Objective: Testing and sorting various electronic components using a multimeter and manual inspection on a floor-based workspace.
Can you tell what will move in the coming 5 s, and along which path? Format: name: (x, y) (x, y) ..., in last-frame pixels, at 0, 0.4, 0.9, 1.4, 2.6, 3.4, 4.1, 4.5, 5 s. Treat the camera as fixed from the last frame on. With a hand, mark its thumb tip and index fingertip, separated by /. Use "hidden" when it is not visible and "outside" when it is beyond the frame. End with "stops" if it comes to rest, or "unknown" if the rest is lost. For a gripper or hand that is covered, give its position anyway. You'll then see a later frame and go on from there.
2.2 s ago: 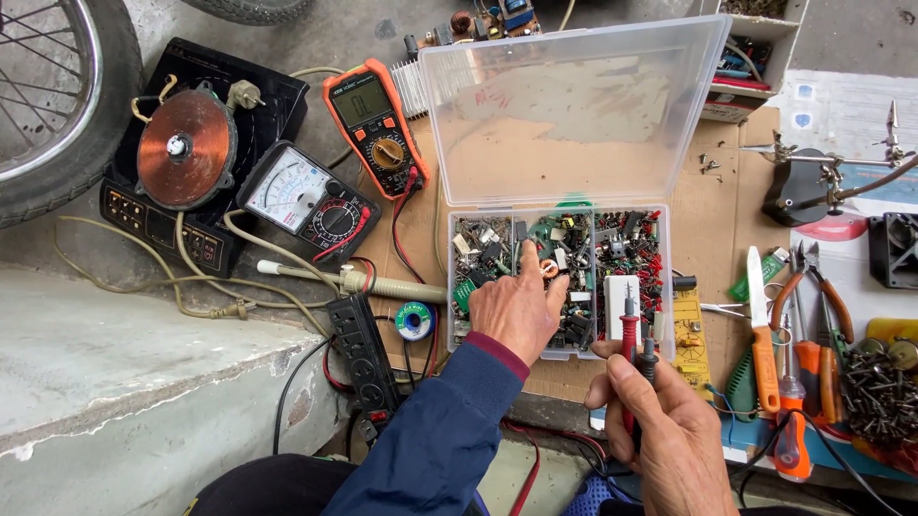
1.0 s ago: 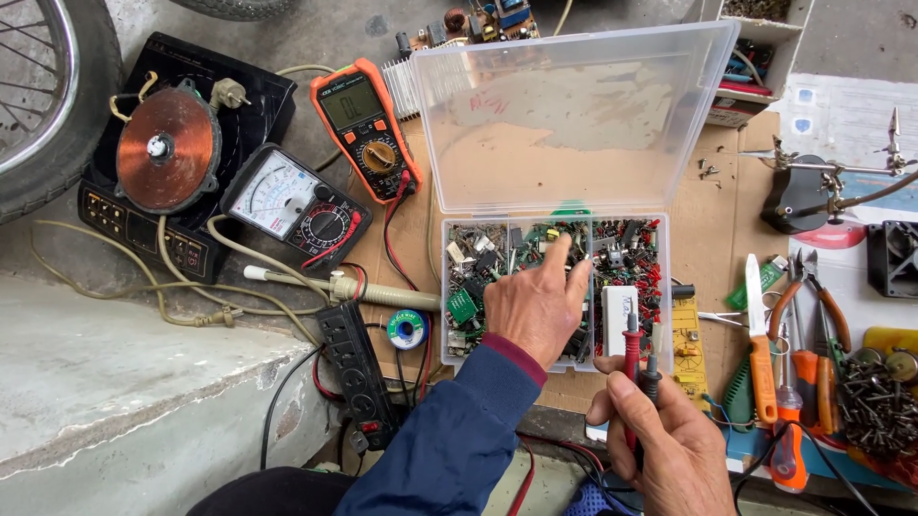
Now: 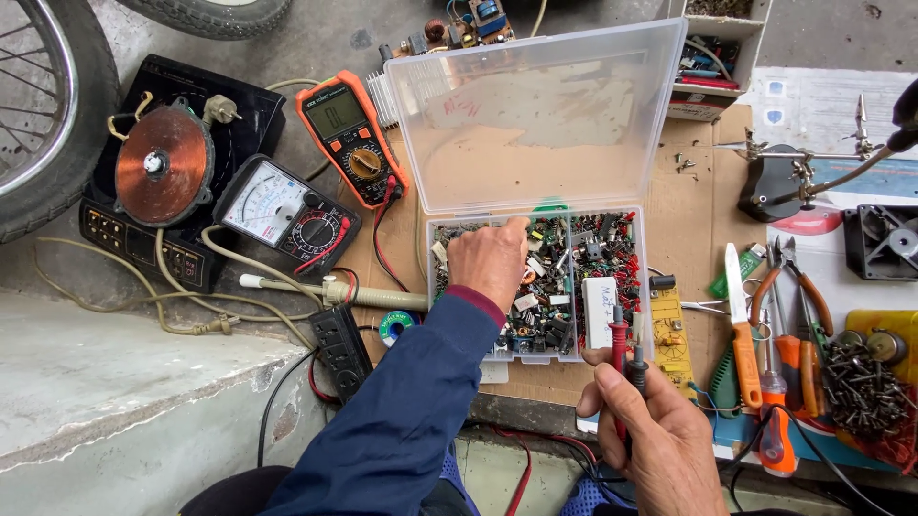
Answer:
red multimeter probe: (618, 347) (620, 347) (622, 351) (607, 348) (524, 422) (491, 426) (491, 417) (486, 412) (451, 403)
black multimeter probe: (637, 373) (639, 372) (642, 378) (624, 373) (550, 443) (519, 443) (517, 433) (512, 431) (542, 480)
tiny electronic component with wire leads: hidden hidden hidden (516, 233) (492, 375) (479, 375) (478, 363) (478, 359) (485, 375)
left hand: (517, 241)/(518, 224) (509, 226)/(509, 236) (508, 234)/(501, 235) (505, 239)/(499, 242) (459, 381)/(467, 355) (462, 377)/(462, 357) (474, 386)/(465, 340) (476, 379)/(464, 340) (485, 394)/(472, 353)
right hand: (612, 372)/(595, 361) (613, 374)/(595, 364) (616, 377)/(592, 366) (603, 374)/(582, 362) (533, 452)/(520, 434) (504, 452)/(493, 443) (501, 439)/(492, 429) (495, 435)/(483, 417) (540, 449)/(518, 404)

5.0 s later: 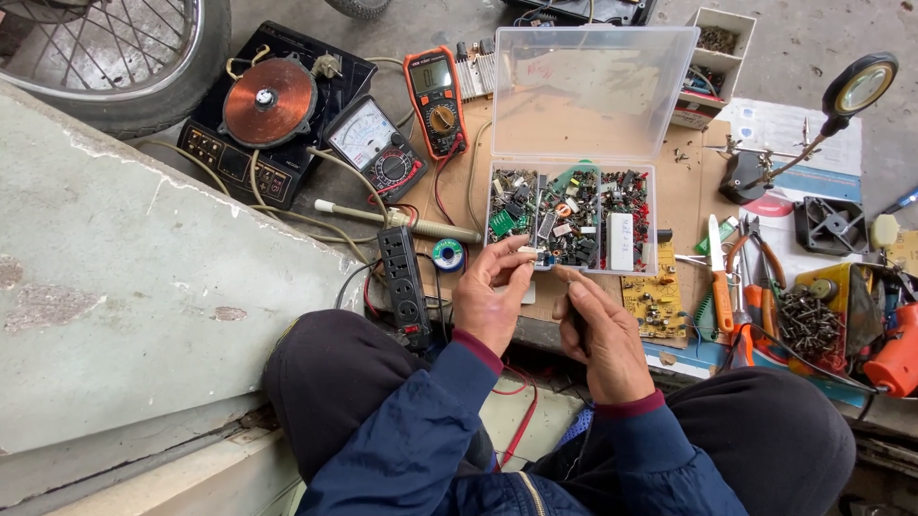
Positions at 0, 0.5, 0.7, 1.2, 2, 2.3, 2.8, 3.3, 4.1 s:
red multimeter probe: (503, 278) (515, 296) stops
black multimeter probe: (577, 315) (559, 315) stops
tiny electronic component with wire leads: (532, 255) (548, 274) (548, 275) (548, 276) (546, 277) (546, 277) (545, 278) (546, 278) hidden
left hand: (531, 270)/(524, 238) (539, 272)/(547, 245) (541, 273)/(553, 250) (540, 275)/(553, 252) (537, 278)/(543, 257) (537, 281)/(541, 259) (536, 279)/(541, 254) (538, 280)/(540, 248) (537, 289)/(542, 268)
right hand: (579, 284)/(560, 266) (566, 290)/(553, 276) (567, 290)/(557, 281) (570, 292)/(556, 281) (565, 296)/(557, 287) (564, 295)/(556, 287) (563, 296)/(554, 287) (563, 296)/(554, 287) (566, 304)/(550, 287)

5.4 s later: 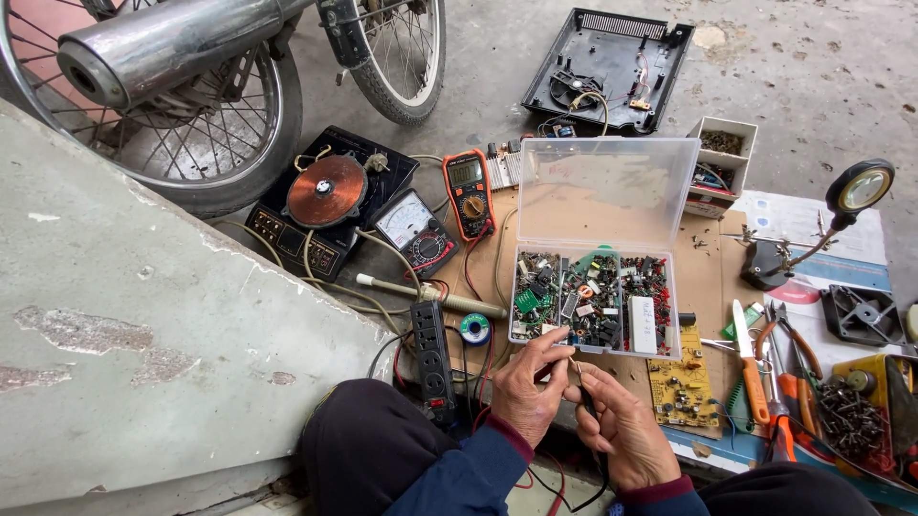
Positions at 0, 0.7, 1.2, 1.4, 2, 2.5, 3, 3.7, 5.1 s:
red multimeter probe: (542, 373) (550, 375) (555, 376) (571, 367) (596, 366) (588, 370) (586, 368) (577, 369) (569, 372)
black multimeter probe: (587, 400) (594, 406) (566, 398) (578, 386) (600, 382) (592, 384) (590, 382) (580, 386) (573, 388)
tiny electronic component with wire leads: (572, 358) (550, 336) (547, 313) (552, 309) (563, 314) (549, 293) (541, 248) hidden hidden
left hand: (562, 367)/(565, 333) (547, 350)/(550, 332) (542, 321)/(544, 308) (545, 319)/(550, 307) (559, 320)/(559, 314) (548, 297)/(548, 295) (536, 250)/(537, 249) (529, 254)/(529, 253) (559, 269)/(573, 265)
right hand: (592, 378)/(576, 364) (593, 374)/(578, 359) (550, 394)/(536, 403) (564, 381)/(550, 385) (586, 373)/(574, 366) (578, 377)/(566, 377) (577, 374)/(565, 376) (566, 379)/(555, 376) (560, 381)/(548, 378)

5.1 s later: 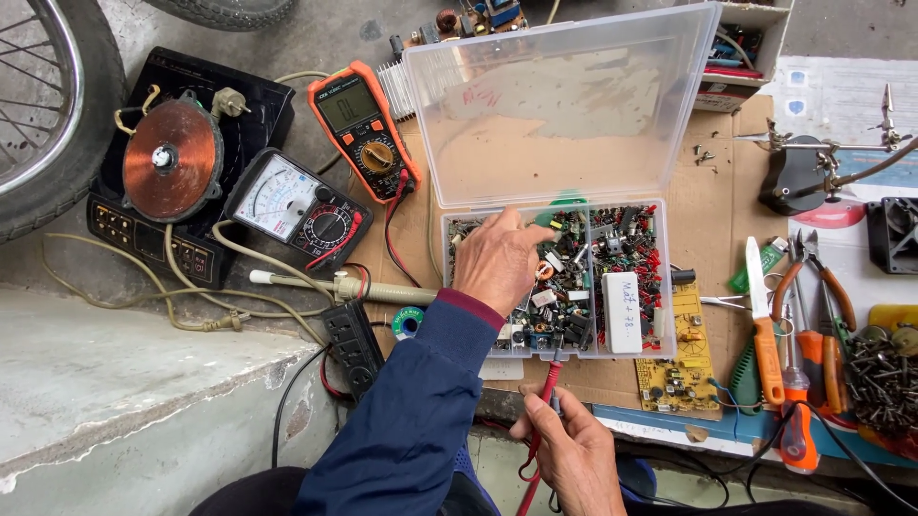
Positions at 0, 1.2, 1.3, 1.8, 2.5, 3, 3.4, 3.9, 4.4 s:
left hand: (526, 245)/(547, 235) (534, 265)/(537, 257) (534, 266)/(539, 259) (549, 270)/(557, 250) (554, 235)/(543, 241) (552, 237)/(547, 233) (546, 234)/(544, 225) (556, 265)/(562, 238) (555, 266)/(563, 242)

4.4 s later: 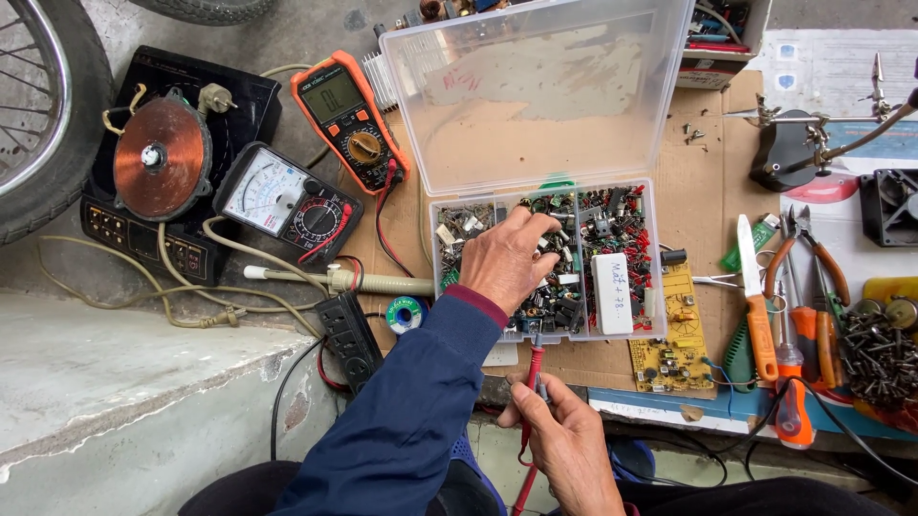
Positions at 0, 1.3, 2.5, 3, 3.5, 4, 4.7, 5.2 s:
red multimeter probe: (534, 368) (531, 368) (610, 339) (609, 300) (640, 300) (624, 317) (515, 450) (497, 463)
black multimeter probe: (541, 390) (539, 390) (609, 362) (607, 320) (628, 323) (621, 339) (533, 484) (519, 500)
small dark electronic component with wire leads: hidden (552, 245) (545, 261) (550, 270) (561, 279) (566, 304) (495, 381) (492, 393)
left hand: (545, 254)/(551, 228) (546, 246)/(544, 251) (535, 260)/(540, 263) (543, 272)/(545, 268) (554, 296)/(562, 272) (554, 312)/(555, 294) (489, 393)/(481, 368) (482, 408)/(479, 379)
right hand: (523, 388)/(512, 382) (521, 387)/(507, 388) (570, 337)/(564, 329) (572, 301)/(568, 300) (594, 298)/(592, 294) (581, 319)/(577, 314) (487, 472)/(482, 469) (470, 489)/(476, 512)

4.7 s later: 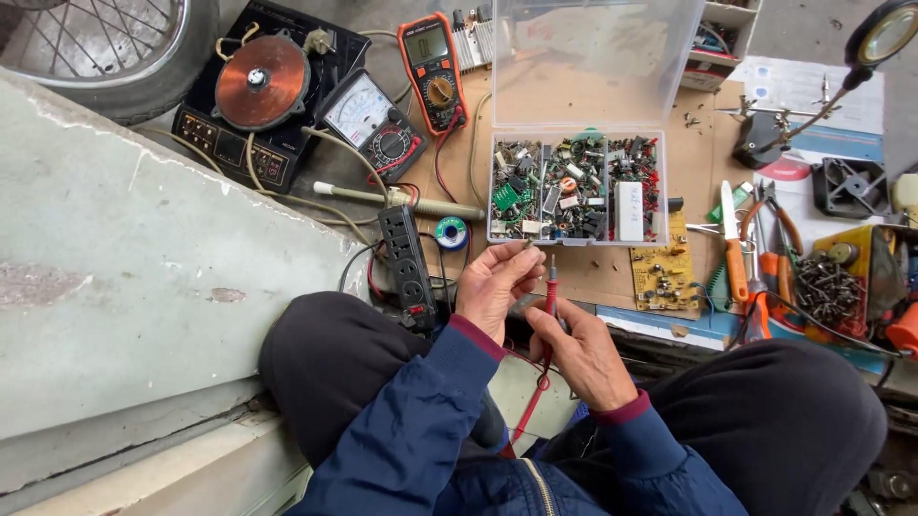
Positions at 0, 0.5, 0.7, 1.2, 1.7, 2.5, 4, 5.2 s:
red multimeter probe: (551, 298) (538, 305) (535, 305) (530, 306) (521, 312) (504, 291) (514, 306) (515, 314)
black multimeter probe: (562, 324) (552, 333) (548, 330) (562, 334) (575, 338) (560, 307) (574, 318) (576, 324)
small dark electronic component with wire leads: (538, 251) (536, 258) (533, 259) (526, 264) (523, 268) (529, 273) (543, 293) (543, 302)
left hand: (535, 253)/(524, 247) (529, 264)/(524, 252) (528, 267)/(523, 255) (531, 275)/(519, 254) (530, 277)/(517, 257) (531, 284)/(531, 269) (535, 304)/(535, 292) (536, 313)/(540, 301)
right hand: (529, 311)/(520, 320) (515, 324)/(515, 349) (514, 324)/(517, 353) (550, 305)/(547, 304) (569, 297)/(560, 277) (557, 307)/(557, 275) (564, 319)/(556, 305) (567, 325)/(557, 312)

